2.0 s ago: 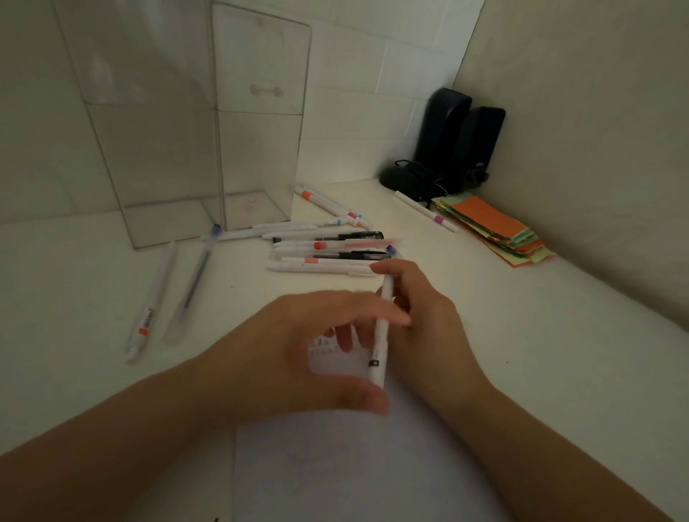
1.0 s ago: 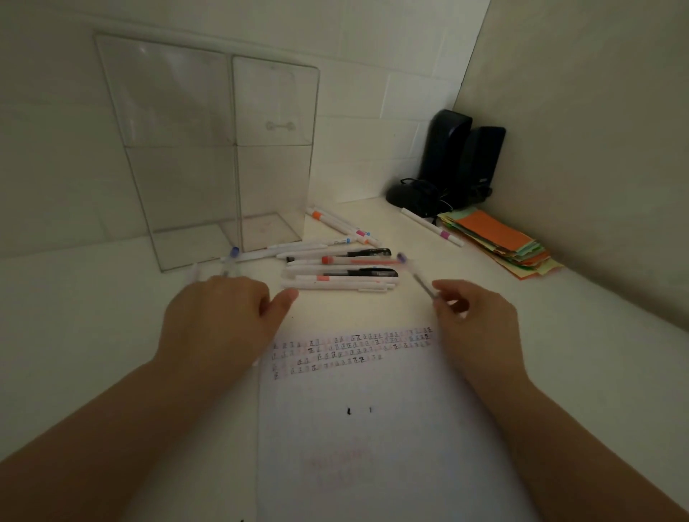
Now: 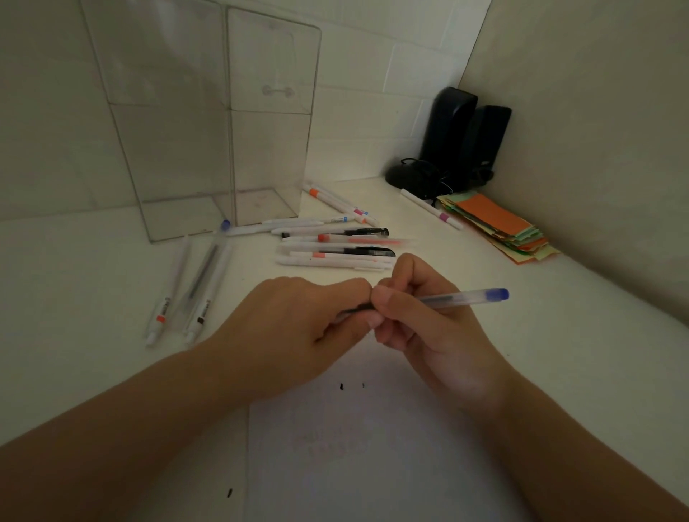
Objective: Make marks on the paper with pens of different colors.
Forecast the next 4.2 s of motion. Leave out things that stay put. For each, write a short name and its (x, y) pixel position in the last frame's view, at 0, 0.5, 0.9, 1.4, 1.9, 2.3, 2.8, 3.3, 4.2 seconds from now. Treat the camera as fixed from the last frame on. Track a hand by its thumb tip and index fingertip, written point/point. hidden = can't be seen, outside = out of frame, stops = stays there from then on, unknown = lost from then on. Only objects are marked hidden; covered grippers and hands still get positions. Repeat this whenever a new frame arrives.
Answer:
clear pen with blue end: (422, 302) (481, 285) (444, 288) (441, 288) (467, 285) (439, 297) (416, 300) (414, 304) (250, 265)
left hand: (379, 311)/(361, 324) (334, 284)/(327, 297) (333, 296)/(334, 306) (333, 302)/(337, 310) (332, 303)/(353, 301) (349, 303)/(340, 298) (358, 320)/(344, 311) (359, 321)/(356, 307) (272, 268)/(263, 275)
right hand: (375, 292)/(396, 306) (404, 269)/(411, 293) (378, 300)/(402, 311) (377, 303)/(401, 315) (382, 283)/(410, 302) (400, 264)/(400, 298) (407, 260)/(389, 306) (393, 268)/(385, 313) (405, 267)/(397, 273)

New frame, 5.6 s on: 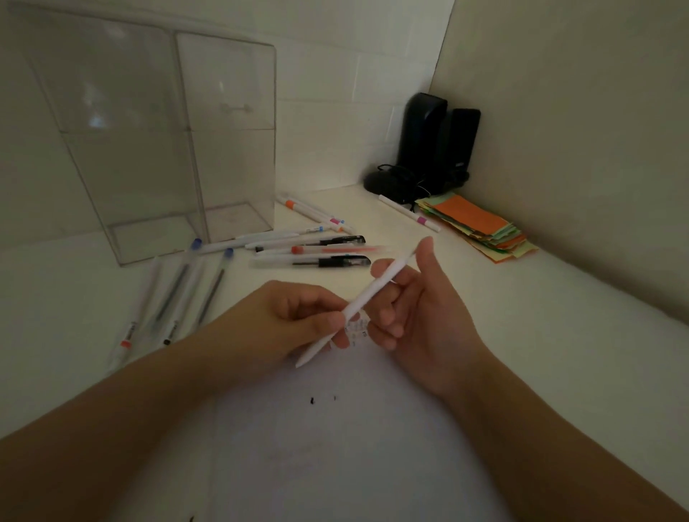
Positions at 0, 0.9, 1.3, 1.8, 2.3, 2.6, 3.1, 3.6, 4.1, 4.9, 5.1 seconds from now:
white click pen with orange label: (355, 307) (415, 288) (419, 291) (419, 292) (417, 289) (424, 301) (363, 333) hidden hidden hidden hidden
white pen with peach band: (306, 268) (306, 268) (306, 268) (306, 268) (306, 268) (306, 268) (306, 268) (320, 308) (348, 256) (348, 252) (349, 251)
clear pen with blue end: (172, 290) (172, 290) (172, 290) (172, 290) (172, 290) (172, 290) (172, 290) (172, 290) (153, 288) (133, 287) (133, 309)
left hand: (348, 314)/(360, 321) (324, 317)/(335, 311) (323, 325)/(341, 321) (322, 327)/(339, 324) (322, 327)/(339, 323) (336, 318)/(349, 308) (378, 394)/(394, 342) (277, 273)/(240, 301) (244, 269)/(219, 293) (267, 267)/(233, 229) (286, 257)/(266, 226)
right hand: (414, 238)/(370, 276) (366, 279)/(375, 302) (362, 311)/(383, 322) (362, 314)/(382, 322) (360, 314)/(381, 321) (367, 274)/(367, 293) (341, 287)/(358, 296) (346, 299)/(336, 289) (376, 274)/(368, 272) stops

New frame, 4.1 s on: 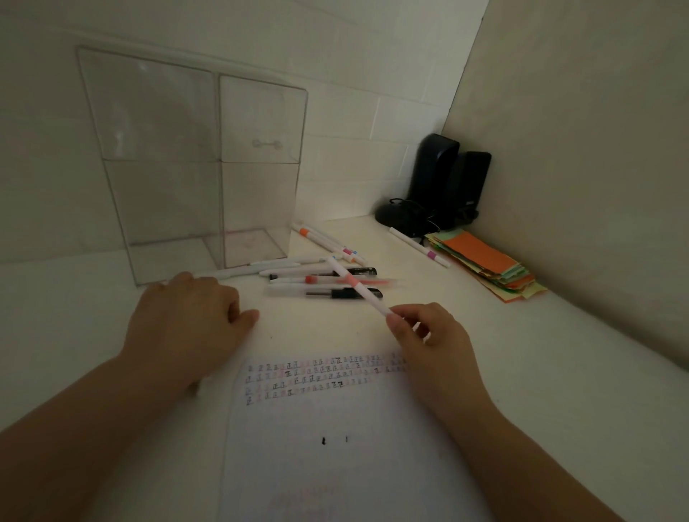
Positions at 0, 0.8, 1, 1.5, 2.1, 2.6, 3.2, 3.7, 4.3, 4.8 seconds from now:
white pen with peach band: (364, 291) (365, 285) (369, 283) (410, 264) (355, 338) (368, 344) (436, 327) (431, 338) (432, 339) (454, 335)
clear pen with blue end: (175, 316) (154, 312) (150, 331) stops
left hand: (260, 297)/(233, 320) (283, 296)/(250, 255) (301, 287)/(282, 254) (342, 333)/(365, 296) (328, 333)/(359, 284) (346, 361)/(339, 365) (327, 346)/(334, 337) (326, 349)/(334, 343) (326, 352)/(336, 344) (313, 339)/(341, 340)
right hand: (390, 309)/(382, 307) (386, 308)/(380, 308) (386, 308)/(383, 307) (400, 293)/(385, 296) (348, 353)/(353, 380) (353, 339)/(346, 346) (391, 309)/(400, 328) (381, 344)/(400, 355) (382, 344)/(404, 356) (399, 309)/(420, 338)

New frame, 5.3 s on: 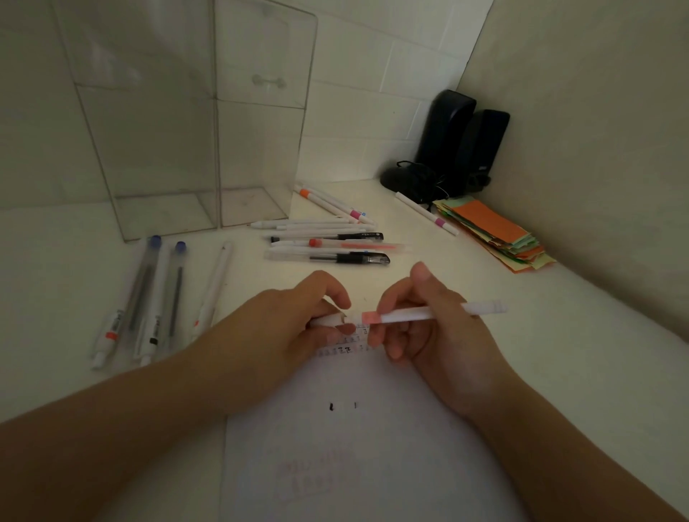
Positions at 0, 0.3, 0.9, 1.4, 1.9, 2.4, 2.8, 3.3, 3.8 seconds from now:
white pen with peach band: (409, 314) (406, 316) (416, 322) (684, 355) hidden hidden hidden hidden hidden
clear gel pen with black grip: (329, 257) (329, 257) (329, 257) (329, 257) (329, 257) (329, 257) (329, 257) (329, 257) (330, 272)
left hand: (349, 318)/(349, 313) (352, 322)/(359, 316) (370, 328)/(366, 330) (386, 340)/(368, 334) unknown
right hand: (412, 262)/(377, 315) (395, 279)/(383, 323) (383, 280)/(390, 330) (573, 277)/(602, 330) unknown

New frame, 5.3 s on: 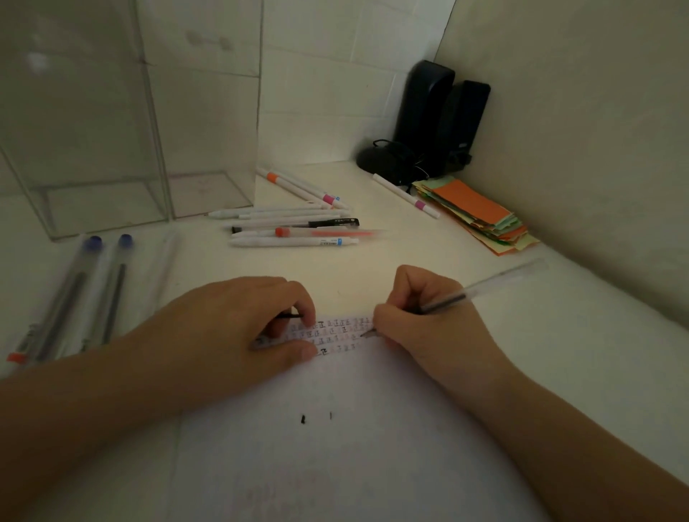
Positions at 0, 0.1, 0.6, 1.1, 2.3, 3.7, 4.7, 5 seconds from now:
clear gel pen with black grip: (458, 296) (453, 290) (453, 292) (450, 294) (405, 310) (167, 334) (159, 298) (159, 298)
white click pen with blue label: (294, 242) (294, 242) (294, 242) (294, 242) (294, 242) (294, 242) (390, 273) (391, 291)
left hand: (306, 355)/(315, 327) (307, 358)/(317, 325) (325, 384)/(320, 331) (327, 383)/(323, 328) (319, 311)/(341, 290) (238, 280)/(213, 298) (346, 285)/(350, 318) (362, 309)/(373, 322)
right hand: (367, 310)/(392, 321) (373, 306)/(398, 321) (370, 306)/(400, 321) (370, 310)/(400, 326) (373, 295)/(383, 313) (387, 274)/(379, 281) (472, 227)/(443, 255) (467, 232)/(432, 270)

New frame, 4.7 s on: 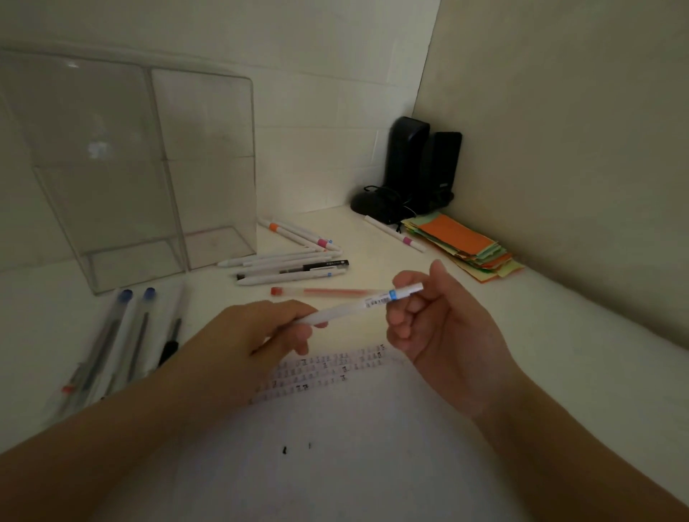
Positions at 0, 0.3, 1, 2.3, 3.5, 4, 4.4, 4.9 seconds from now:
white click pen with blue label: (350, 308) (352, 322) (424, 329) (422, 321) (304, 350) (240, 318) (198, 298) (198, 298)
clear red gel pen: (326, 293) (326, 293) (326, 293) (326, 293) (326, 293) (326, 293) (338, 289) (401, 319)
left hand: (318, 319)/(323, 346) (327, 338)/(343, 349) (313, 341)/(330, 347) (318, 350)/(333, 353) (322, 386)/(323, 353) (290, 308)/(289, 302) (312, 285)/(320, 284) (345, 349)/(363, 314)
right hand: (420, 266)/(392, 291) (416, 270)/(382, 304) (343, 334)/(371, 344) (347, 347)/(373, 353) (367, 315)/(361, 280) (371, 316)/(363, 299) (376, 314)/(370, 276) (349, 303)/(334, 333)

